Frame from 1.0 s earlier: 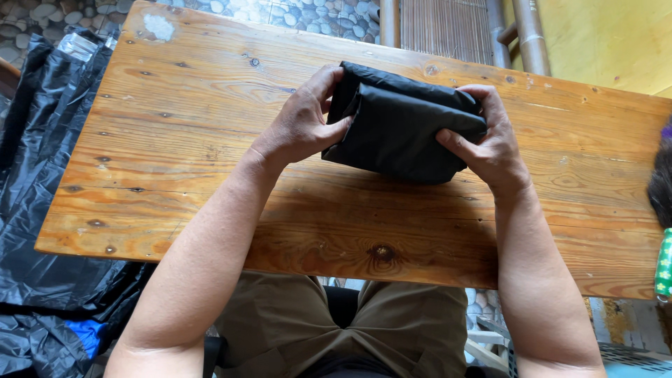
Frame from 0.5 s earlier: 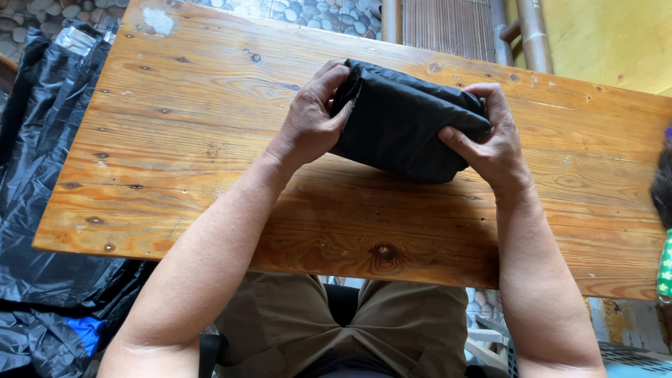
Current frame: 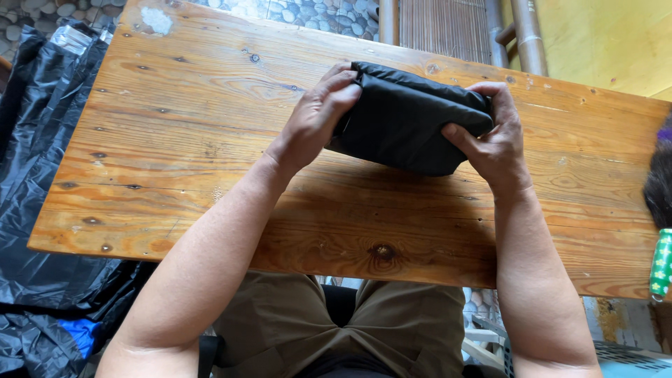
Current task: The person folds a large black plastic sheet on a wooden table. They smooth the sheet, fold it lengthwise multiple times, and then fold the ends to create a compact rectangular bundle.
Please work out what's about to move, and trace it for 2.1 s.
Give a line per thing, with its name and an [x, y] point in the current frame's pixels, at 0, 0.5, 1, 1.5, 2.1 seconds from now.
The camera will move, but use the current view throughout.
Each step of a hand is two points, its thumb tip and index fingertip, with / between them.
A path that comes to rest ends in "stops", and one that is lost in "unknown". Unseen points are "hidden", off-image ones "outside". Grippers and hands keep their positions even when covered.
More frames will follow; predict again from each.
folded black plastic sheet: [407, 119] [406, 118] [421, 134] [435, 108] [420, 110]
left hand: [354, 88]/[360, 106] [390, 108]/[357, 107] [421, 159]/[395, 129] [407, 160]/[394, 79] [407, 148]/[394, 94]
right hand: [445, 131]/[470, 102] [434, 140]/[460, 98] [416, 167]/[453, 115] [446, 146]/[489, 111] [426, 151]/[443, 124]

